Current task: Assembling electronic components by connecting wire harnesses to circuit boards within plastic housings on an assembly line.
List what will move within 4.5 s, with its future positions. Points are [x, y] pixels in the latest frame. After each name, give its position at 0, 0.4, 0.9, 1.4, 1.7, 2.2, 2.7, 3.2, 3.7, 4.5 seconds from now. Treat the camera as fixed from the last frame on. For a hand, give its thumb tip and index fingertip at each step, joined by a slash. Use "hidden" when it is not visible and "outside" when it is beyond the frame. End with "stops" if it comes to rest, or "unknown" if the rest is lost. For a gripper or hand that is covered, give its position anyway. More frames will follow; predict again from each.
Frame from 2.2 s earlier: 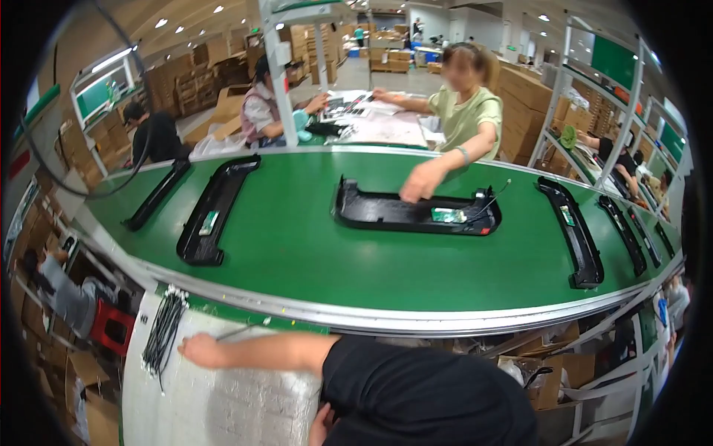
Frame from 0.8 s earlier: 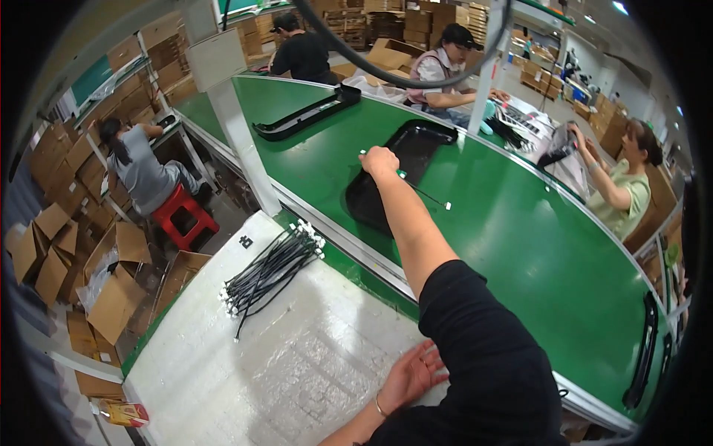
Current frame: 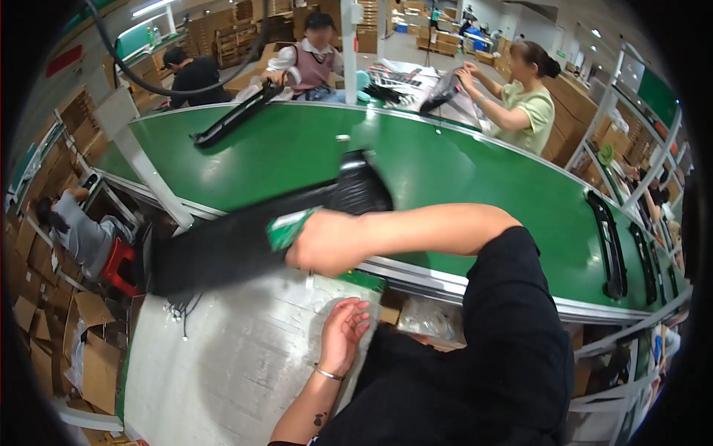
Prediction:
black plastic housing with circuit board: [262, 240] [269, 375] [263, 375] [263, 375] [272, 369] [270, 364] [282, 359] [344, 154] [396, 161] [396, 161]
black cable with white connectors: [338, 192] [309, 271] [328, 261] [340, 270] [347, 259] [352, 256] [346, 269] [441, 153] [479, 178] [479, 178]
black cable with white connectors: hidden hidden hidden hidden hidden hidden hidden [198, 290] [197, 301] [257, 262]
left hand: [349, 306]/[357, 299] [313, 389]/[329, 388] [290, 337]/[290, 335] [296, 328]/[293, 328] [299, 350]/[266, 316] [300, 351]/[271, 319] [294, 363]/[267, 324] [207, 346]/[194, 336] [186, 319]/[179, 315] [215, 324]/[211, 319]
right hand: [316, 264]/[314, 258] [298, 342]/[296, 333] [295, 319]/[291, 313] [306, 322]/[307, 316] [314, 310]/[312, 308] [314, 311]/[312, 310] [346, 348]/[333, 343] [377, 167]/[376, 155] [199, 302]/[175, 296] [221, 288]/[215, 285]

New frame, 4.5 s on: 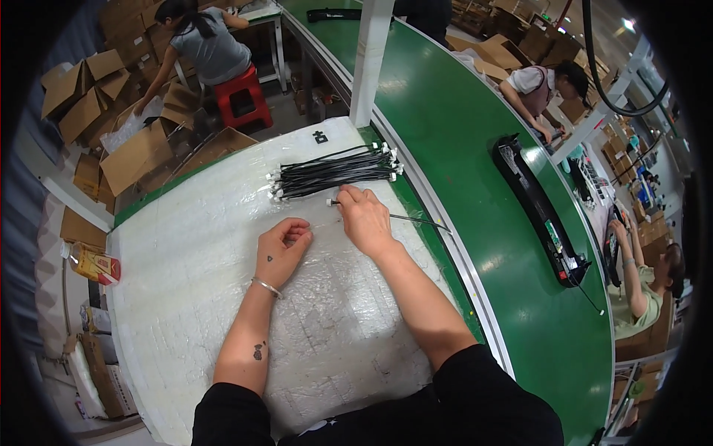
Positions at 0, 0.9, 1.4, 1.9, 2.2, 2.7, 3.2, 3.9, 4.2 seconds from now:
black plastic housing with circuit board: hidden [458, 101] [458, 101] [458, 101] [484, 124] [385, 326] [345, 353] [311, 337] [311, 337]
black cable with white connectors: [396, 216] [370, 233] [434, 174] [397, 138] [481, 157] [478, 256] [486, 294] [445, 307] [449, 312]
left hand: [309, 235]/[307, 226] [293, 230]/[298, 223] [239, 206]/[264, 199] [244, 207]/[263, 200] [248, 204]/[266, 196] [328, 398]/[334, 368] [379, 393]/[380, 373] [370, 331]/[367, 338] [383, 336]/[377, 344]
right hand: [345, 209]/[341, 201] [319, 236]/[313, 229] [380, 156]/[381, 147] [390, 112]/[390, 111] [431, 146]/[439, 148] [431, 354]/[445, 342] [407, 328]/[426, 315] [391, 337]/[394, 332] [402, 340]/[405, 336]

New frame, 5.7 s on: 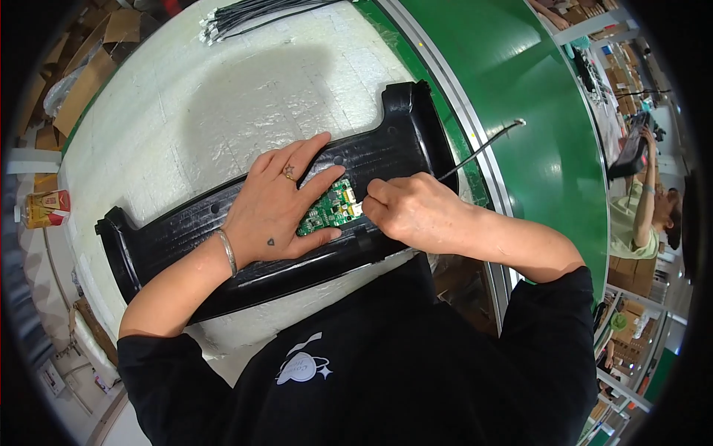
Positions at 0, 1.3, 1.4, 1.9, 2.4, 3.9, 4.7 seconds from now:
black plastic housing with circuit board: [278, 223] [368, 211] [422, 209] [578, 71] [606, 133] stops
black cable with white connectors: [448, 174] [505, 191] [556, 217] [643, 189] [642, 219] stops
black cable with white connectors: hidden hidden hidden hidden hidden [263, 53] [278, 48]
left hand: [331, 231]/[340, 170] [290, 227]/[317, 145] [294, 215]/[340, 117] [332, 183]/[340, 135] [365, 128]/[364, 105] [178, 84]/[185, 80] [162, 88]/[198, 67]
right hand: [388, 212]/[385, 205] [365, 255]/[381, 244] [400, 237]/[419, 233] [514, 92]/[528, 90] [451, 13]/[445, 12] [294, 55]/[302, 52] [309, 93]/[303, 88]

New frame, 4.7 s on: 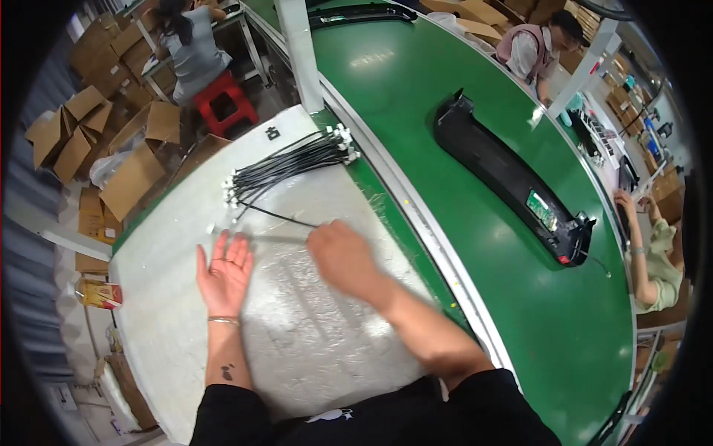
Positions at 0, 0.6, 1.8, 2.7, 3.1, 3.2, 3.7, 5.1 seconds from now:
black cable with white connectors: [284, 219] [236, 257] [250, 272] [253, 244] [254, 242] [256, 242] [247, 242] [243, 273]
left hand: [197, 247]/[223, 231] [186, 243]/[212, 229] [171, 244]/[199, 227] [171, 246]/[192, 229] [187, 240]/[192, 231] [192, 241]/[198, 233] [177, 241]/[191, 234] [187, 240]/[194, 233]
right hand: [313, 259]/[309, 252] [275, 265]/[265, 253] [267, 277]/[277, 276] [276, 256]/[282, 256] [280, 254]/[284, 252] [280, 254]/[283, 252] [273, 258]/[274, 250] [267, 280]/[274, 277]

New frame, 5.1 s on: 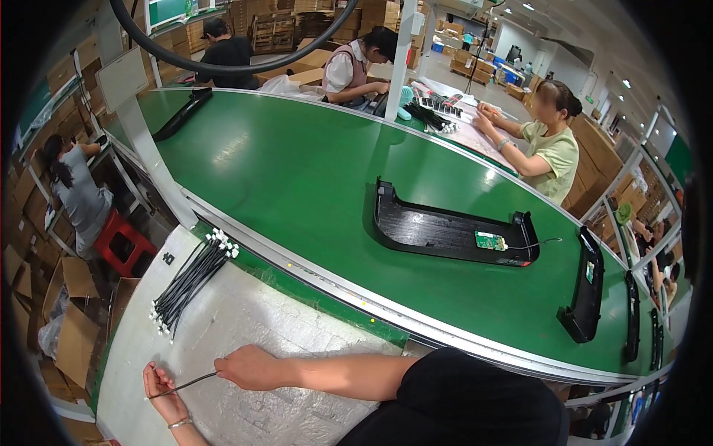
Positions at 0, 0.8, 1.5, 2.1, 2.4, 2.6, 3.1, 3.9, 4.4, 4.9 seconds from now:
black plastic housing with circuit board: hidden hidden hidden [267, 143] [267, 143] [267, 143] [267, 143] [278, 145] [319, 162] [246, 403]
black cable with white connectors: [203, 378] [200, 357] [197, 360] [197, 353] [206, 339] [245, 325] [275, 347] [259, 189] [355, 179] [334, 285]
left hand: [146, 368]/[150, 361] [138, 373]/[147, 371] [144, 370]/[152, 375] [147, 370]/[153, 371] [155, 367]/[159, 368] [191, 363]/[192, 362] [223, 371]/[213, 363] [226, 368]/[223, 361] [212, 355]/[210, 352] outside/[298, 437]
right hand: [222, 374]/[227, 370] [219, 361]/[222, 358] [216, 361]/[220, 359] [216, 356]/[221, 354] [229, 344]/[230, 339] [232, 342]/[225, 333] [235, 373]/[233, 368] [219, 190]/[220, 192] [313, 228]/[317, 211] [338, 341]/[338, 337]

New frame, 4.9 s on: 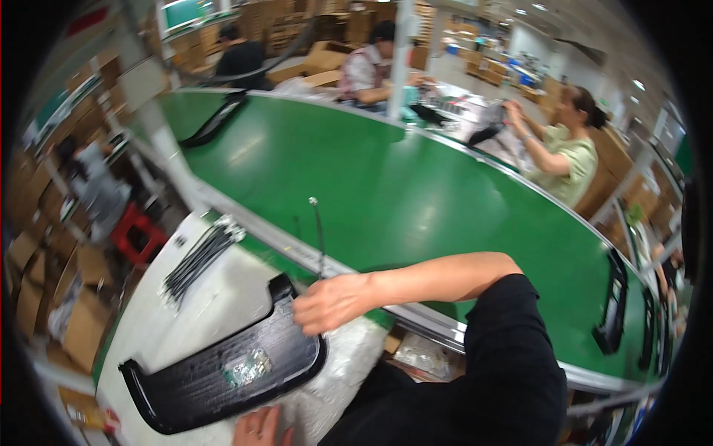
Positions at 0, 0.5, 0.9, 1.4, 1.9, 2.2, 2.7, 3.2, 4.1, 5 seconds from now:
black plastic housing with circuit board: [228, 368] [251, 393] [254, 396] [254, 396] [259, 391] [262, 394] [270, 388] [292, 357] [347, 158] [347, 158]
black cable with white connectors: [322, 265] [310, 269] [318, 300] [343, 318] [351, 324] [354, 329] [368, 319] [358, 332] [428, 179] [428, 179]
left hand: [284, 434]/[276, 410] [289, 429]/[285, 415] [288, 327]/[291, 333] [299, 359]/[297, 367] [290, 388]/[278, 356] [294, 389]/[281, 359] [296, 386]/[282, 355] [279, 394]/[275, 364] [245, 371]/[235, 328] unknown
right hand: [323, 320]/[323, 315] [299, 273]/[288, 267] [296, 317]/[292, 306] [313, 355]/[312, 349] [319, 358]/[316, 356] [323, 364]/[319, 362] [329, 367]/[324, 362] [331, 400]/[329, 385] [316, 217]/[316, 206] [195, 295]/[186, 296]

